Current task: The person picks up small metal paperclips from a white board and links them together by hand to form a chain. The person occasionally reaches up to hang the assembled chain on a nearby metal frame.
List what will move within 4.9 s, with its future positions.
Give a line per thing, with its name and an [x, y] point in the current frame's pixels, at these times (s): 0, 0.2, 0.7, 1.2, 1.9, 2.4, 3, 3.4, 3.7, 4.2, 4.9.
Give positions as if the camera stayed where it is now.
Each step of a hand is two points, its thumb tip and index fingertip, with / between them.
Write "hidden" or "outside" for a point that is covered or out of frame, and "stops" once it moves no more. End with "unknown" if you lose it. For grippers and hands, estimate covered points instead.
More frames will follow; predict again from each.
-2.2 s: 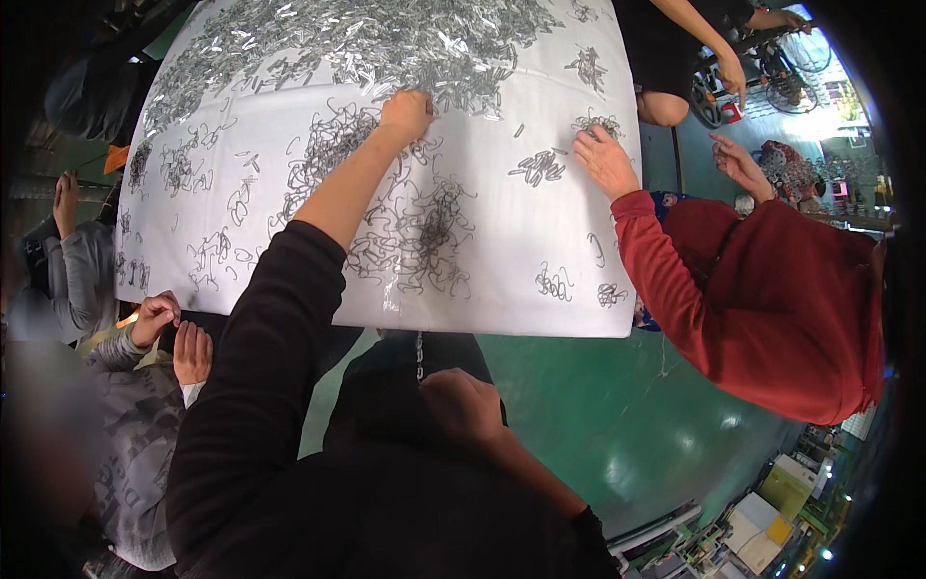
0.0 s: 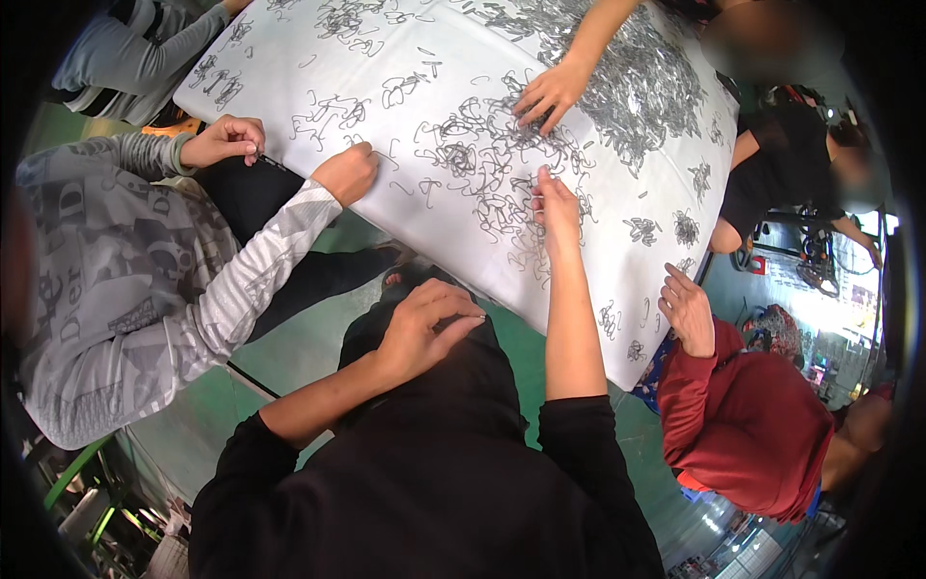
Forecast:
chain of linked metal clips: [479, 317] [481, 316] [485, 316] [490, 309] [495, 328] [497, 342] [490, 337] [494, 339] [507, 337] [519, 321] [520, 315]
bent wire hook: hidden hidden [509, 160] [504, 133] [547, 236] [542, 299] [526, 326] [502, 353] [514, 346] hidden hidden
left hand: [474, 323]/[476, 313] [473, 320]/[476, 310] [476, 322]/[478, 310] [482, 313]/[485, 303] [487, 332]/[494, 322] [488, 344]/[494, 335] [481, 341]/[487, 331] [485, 339]/[494, 331] [496, 337]/[506, 328] [540, 203]/[544, 196] [582, 137]/[582, 130]
right hand: [534, 170]/[534, 186] [562, 180]/[563, 207] [509, 165]/[512, 161] [493, 148]/[499, 142] [554, 248]/[549, 230] [543, 309]/[547, 300] [531, 332]/[555, 315] [521, 343]/[541, 345] [535, 343]/[551, 351] [517, 348]/[536, 364] [506, 348]/[520, 360]

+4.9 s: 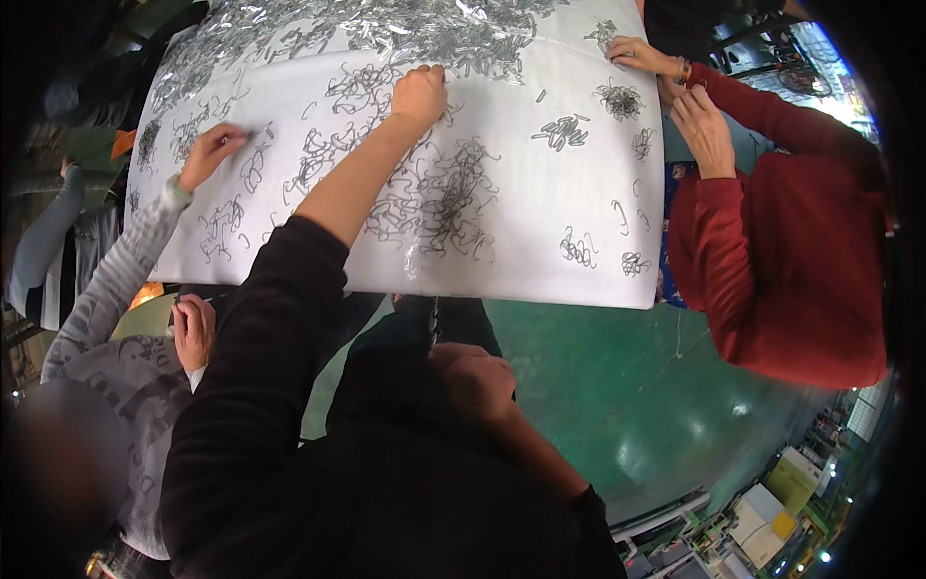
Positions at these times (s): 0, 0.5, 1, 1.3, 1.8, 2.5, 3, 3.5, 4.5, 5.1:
chain of linked metal clips: [435, 321] [423, 352] [403, 350] [392, 342] [402, 342] [413, 347] [405, 352] [412, 352] [430, 326] [432, 316]
left hand: [443, 89]/[440, 82] [414, 349]/[416, 338] [390, 357]/[388, 347] [389, 347]/[384, 338] [401, 348]/[394, 337] [410, 353]/[405, 346] [403, 357]/[397, 348] [408, 356]/[406, 348] [436, 101]/[438, 93] [431, 79]/[425, 75]
right hand: [438, 359]/[453, 367] [423, 359]/[439, 367] [411, 345]/[420, 343] [373, 178]/[377, 173] [356, 139]/[367, 140] [372, 146]/[380, 143] [354, 141]/[361, 144] [423, 308]/[445, 278] [448, 358]/[456, 360] [441, 355]/[451, 354]

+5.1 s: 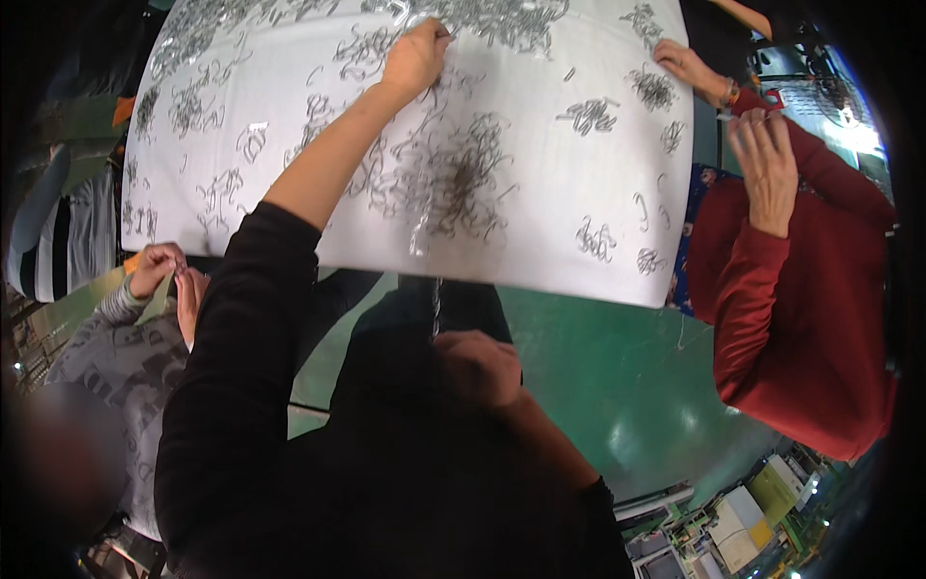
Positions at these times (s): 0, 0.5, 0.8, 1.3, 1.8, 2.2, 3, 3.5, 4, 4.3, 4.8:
chain of linked metal clips: [437, 308] [436, 333] [435, 341] [427, 335] hidden hidden [499, 415] [567, 475] [590, 557] outside outside
bent wire hook: hidden hidden hidden hidden [390, 87] [392, 81] [508, 442] [574, 487] [595, 567] outside outside
small silver metal clip: [447, 35] [435, 310] [427, 339] [423, 335] hidden hidden hidden hidden hidden hidden hidden
left hand: [450, 46]/[444, 41] [424, 314]/[426, 305] [417, 342]/[422, 333] [409, 350]/[408, 340] [416, 351]/[410, 341] [415, 352]/[409, 342] [480, 421]/[494, 419] [562, 472]/[585, 482] [587, 469]/[608, 474] [593, 471]/[604, 478] [582, 480]/[586, 487]
right hand: [443, 350]/[455, 351] [444, 345]/[461, 342] [433, 349]/[449, 353] [430, 338]/[439, 336] [393, 94]/[397, 90] [394, 90]/[394, 78] [520, 442]/[527, 435] [577, 489]/[581, 486] [590, 570]/[595, 567] outside outside

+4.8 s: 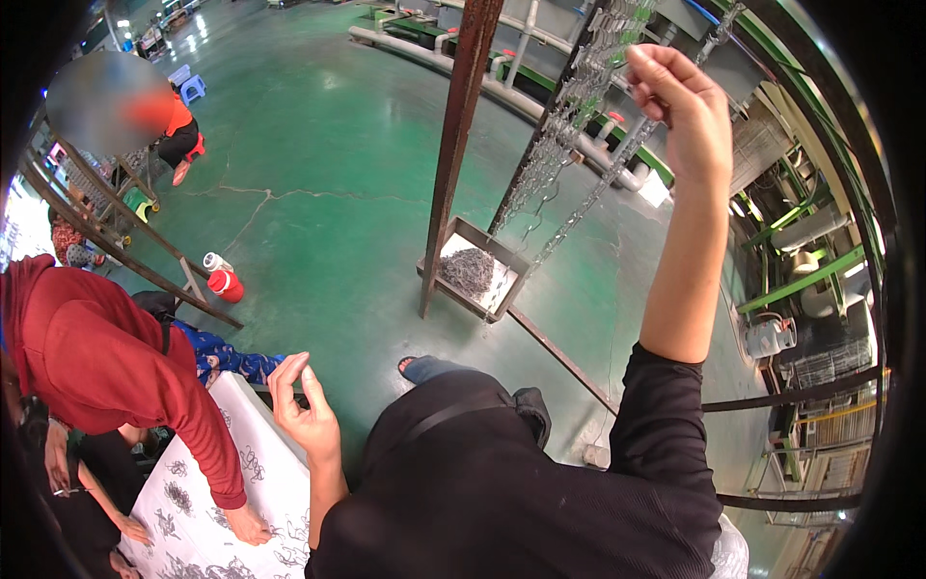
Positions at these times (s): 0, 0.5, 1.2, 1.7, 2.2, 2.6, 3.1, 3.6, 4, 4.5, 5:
chain of linked metal clips: [561, 166] [650, 175] [646, 170] [644, 168] [573, 188] stops
bent wire hook: [625, 52] [752, 58] hidden hidden hidden hidden hidden hidden hidden hidden hidden
left hand: [305, 369]/[304, 358] [326, 356]/[329, 345] [331, 344]/[335, 334] [333, 346]/[336, 335] [357, 326]/[359, 312] [437, 288]/[444, 268] [354, 353]/[356, 341] [350, 358]/[351, 348] [354, 358]/[356, 348] stops
right hand: [635, 53]/[624, 50] [759, 64]/[753, 61] [777, 26]/[773, 32] [772, 14]/[768, 24] [677, 143]/[674, 177] [538, 228]/[546, 264] [500, 314]/[505, 314] [513, 281]/[521, 277] [517, 293]/[526, 290] [507, 293]/[511, 301] [518, 287]/[516, 299]

